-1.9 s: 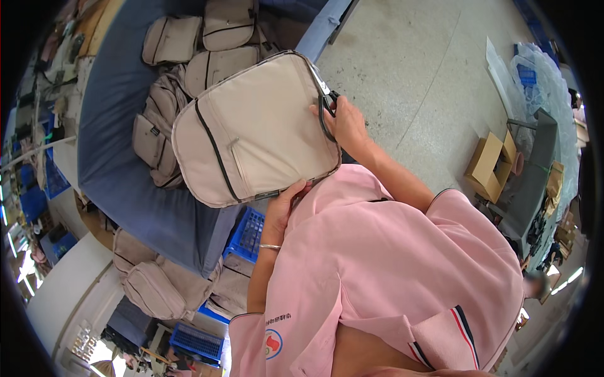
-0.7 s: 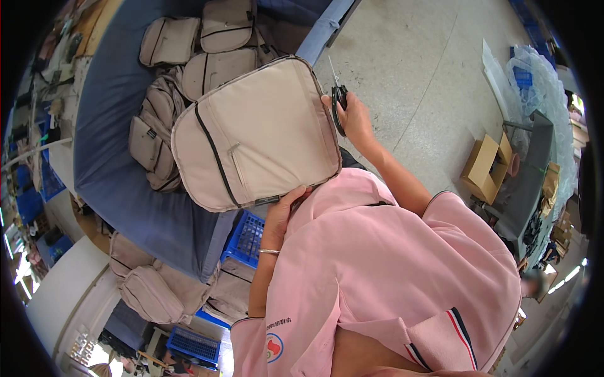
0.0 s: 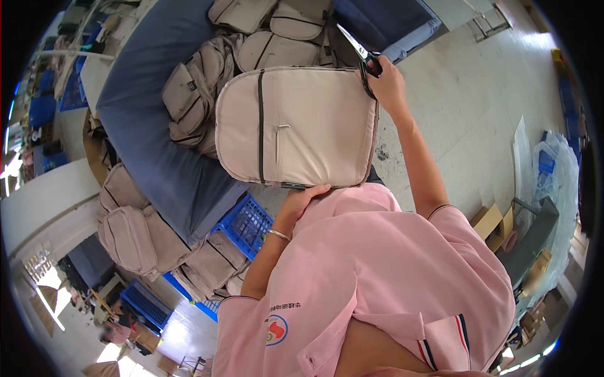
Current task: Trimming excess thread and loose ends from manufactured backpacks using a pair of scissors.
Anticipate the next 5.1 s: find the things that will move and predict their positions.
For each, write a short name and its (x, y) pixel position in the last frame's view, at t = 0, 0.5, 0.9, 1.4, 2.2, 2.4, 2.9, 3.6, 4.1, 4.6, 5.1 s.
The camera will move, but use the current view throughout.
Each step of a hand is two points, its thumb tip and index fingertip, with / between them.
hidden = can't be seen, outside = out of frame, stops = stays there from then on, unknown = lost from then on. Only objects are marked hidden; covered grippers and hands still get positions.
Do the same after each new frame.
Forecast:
black-handled scissors: (364, 58) (386, 101) (400, 76) (373, 95) (371, 119) (368, 121) (356, 110) (348, 105) (352, 121) (311, 105) (264, 120)
beige backpack: (296, 126) (284, 128) (256, 75) (300, 106) (291, 112) (288, 117) (289, 117) (287, 117) (262, 126) (216, 199) (204, 179)
left hand: (327, 187)/(327, 185) (241, 168)/(238, 159) (217, 180)/(198, 169) (300, 179)/(306, 167) (263, 154)/(264, 155) (257, 154)/(258, 152) (257, 155)/(257, 152) (259, 161)/(258, 154) (246, 180)/(245, 191) (175, 238)/(172, 229) (154, 207)/(152, 197)
right hand: (359, 68)/(374, 67) (374, 110)/(378, 109) (392, 76)/(382, 78) (361, 100)/(360, 100) (360, 117)/(371, 127) (357, 123)/(372, 133) (344, 117)/(365, 122) (335, 109)/(357, 119) (341, 122)/(344, 129) (289, 119)/(298, 94) (268, 136)/(273, 116)

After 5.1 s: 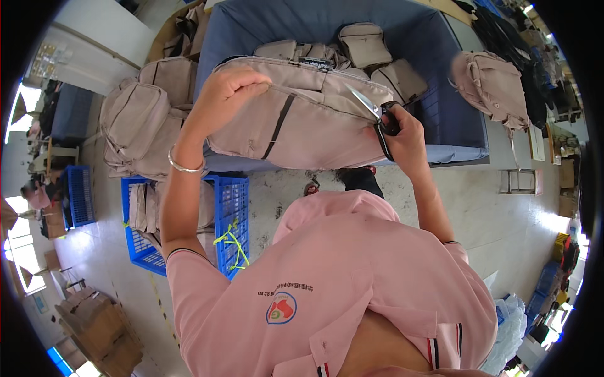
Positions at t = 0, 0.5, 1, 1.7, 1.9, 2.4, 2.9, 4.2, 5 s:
black-handled scissors: (379, 118) (369, 129) (353, 130) (344, 124) (334, 114) (320, 130) (365, 156) (460, 144) (432, 132)
beige backpack: (302, 115) (299, 137) (299, 138) (288, 146) (267, 171) (135, 247) (155, 261) stops
beige backpack: (359, 89) (359, 89) (359, 89) (359, 89) (359, 89) (359, 89) (359, 89) (364, 107) (368, 83)
left hand: (262, 88)/(265, 83) (271, 92)/(271, 91) (278, 90)/(279, 91) (235, 136)/(237, 132) (197, 196)/(198, 191) (134, 313)/(131, 308) (192, 238)/(192, 237) (359, 131)/(351, 135) (363, 94)/(364, 95)
right hand: (372, 129)/(386, 121) (358, 150)/(377, 139) (354, 148)/(375, 131) (337, 139)/(351, 125) (330, 126)/(339, 121) (318, 143)/(330, 134) (360, 173)/(379, 161) (457, 151)/(464, 144) (434, 112)/(424, 110)

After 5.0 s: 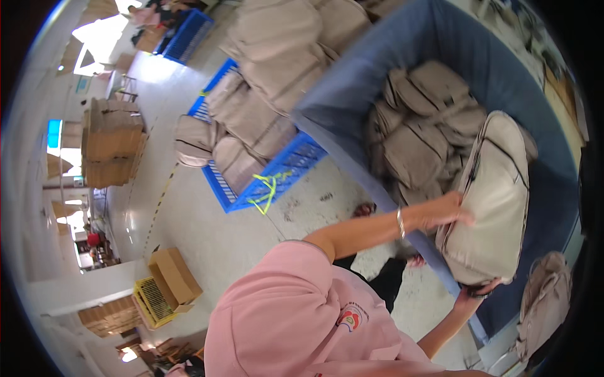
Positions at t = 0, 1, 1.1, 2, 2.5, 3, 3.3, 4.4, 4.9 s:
black-handled scissors: (479, 290) (410, 269) (404, 268) (362, 266) (365, 293) (347, 266) (335, 257) (432, 194) (450, 275)
beige backpack: (194, 141) (194, 141) (194, 141) (197, 121) (211, 126) stops
beige backpack: (489, 200) (394, 191) (393, 191) (401, 189) (424, 238) (387, 201) (347, 176) (359, 208) (398, 234)
left hand: (475, 218)/(475, 215) (207, 166)/(197, 173) (198, 163)/(186, 173) (217, 125)/(211, 119) (247, 113)/(242, 105) (243, 127)/(239, 118) (279, 170)/(290, 166) (318, 207)/(323, 193) (349, 206)/(353, 201)
right hand: (498, 282)/(495, 267) (393, 238)/(405, 233) (384, 233)/(397, 227) (355, 255)/(373, 242) (367, 281)/(384, 271) (344, 249)/(363, 249) (337, 238)/(347, 241) (420, 204)/(431, 210) (442, 269)/(439, 277)

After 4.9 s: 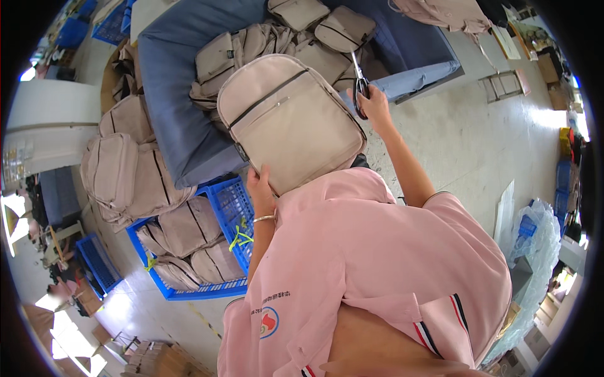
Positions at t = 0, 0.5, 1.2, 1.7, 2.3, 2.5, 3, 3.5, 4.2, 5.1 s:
black-handled scissors: (360, 85) (350, 118) (347, 116) (346, 113) (356, 104) (356, 122) (406, 95) (346, 90) (335, 89) (320, 84)
beige backpack: (291, 123) (291, 123) (289, 123) (287, 122) (290, 124) (282, 121) (272, 101) (294, 109) (293, 114) (289, 112)
left hand: (266, 165)/(265, 161) (267, 167)/(266, 164) (264, 168)/(269, 168) (264, 173)/(269, 171) (264, 172)/(270, 172) (245, 161)/(252, 161) (228, 89)/(231, 82) (286, 74)/(288, 72) (292, 74)/(291, 74) (253, 71)/(253, 67)
right hand: (351, 92)/(359, 97) (343, 129)/(365, 122) (343, 128)/(363, 123) (340, 123)/(362, 118) (347, 114)/(367, 117) (347, 126)/(359, 131) (394, 96)/(393, 100) (346, 107)/(360, 91) (336, 103)/(349, 95) (322, 95)/(332, 85)

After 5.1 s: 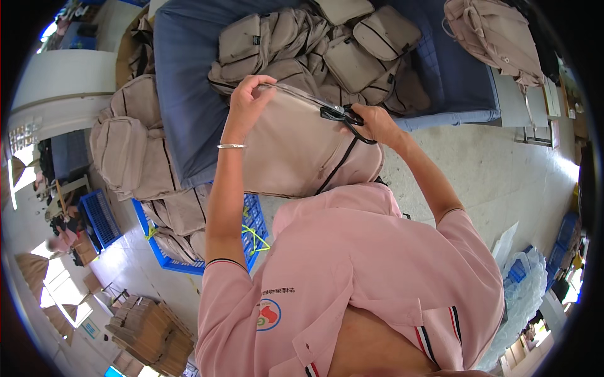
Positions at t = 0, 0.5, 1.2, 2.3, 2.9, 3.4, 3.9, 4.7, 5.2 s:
black-handled scissors: (343, 114) (361, 136) (402, 157) (387, 163) (377, 160) (378, 157) (368, 129) (390, 148) (405, 152)
beige backpack: (304, 143) (297, 151) (308, 152) (316, 144) (316, 142) (316, 143) (315, 148) (329, 142) (343, 140)
left hand: (272, 91)/(272, 85) (234, 124)/(241, 120) (332, 192)/(330, 184) (351, 207)/(350, 197) (353, 205)/(354, 196) (351, 204)/(352, 197) (349, 209)/(349, 200) (279, 168)/(278, 164) (294, 163)/(290, 162)
right hand: (343, 128)/(357, 117) (353, 150)/(366, 145) (392, 160)/(391, 166) (376, 172)/(395, 168) (365, 168)/(390, 172) (368, 167)/(388, 174) (365, 140)/(380, 139) (376, 153)/(387, 158) (390, 152)/(396, 157)

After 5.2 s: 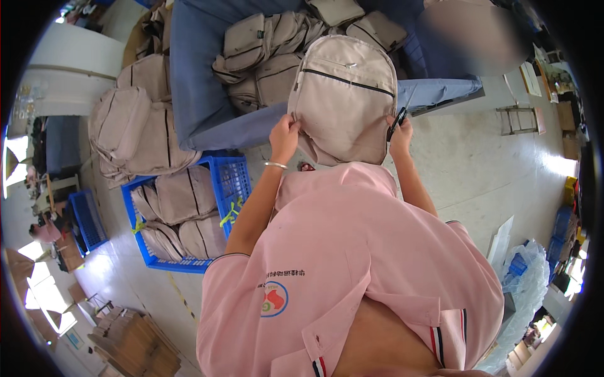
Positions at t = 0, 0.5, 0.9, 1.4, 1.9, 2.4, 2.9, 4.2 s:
black-handled scissors: (401, 115) (393, 111) (357, 27) (354, 50) (370, 106) (359, 104) (352, 100) (344, 98)
beige backpack: (343, 102) (352, 83) (344, 73) (299, 90) (304, 104) stops
left hand: (298, 122)/(293, 123) (319, 97)/(318, 103) (308, 81)/(308, 76) (264, 26)/(265, 26) (319, 70)/(318, 69) (306, 57)/(303, 56) (305, 59)/(303, 59) (306, 62)/(303, 62)
right hand: (387, 116)/(393, 120) (381, 115)/(386, 119) (369, 39)/(366, 24) (342, 73)/(344, 57) (361, 116)/(367, 115) (353, 109)/(367, 114) (347, 111)/(363, 108) (341, 109)/(355, 106)

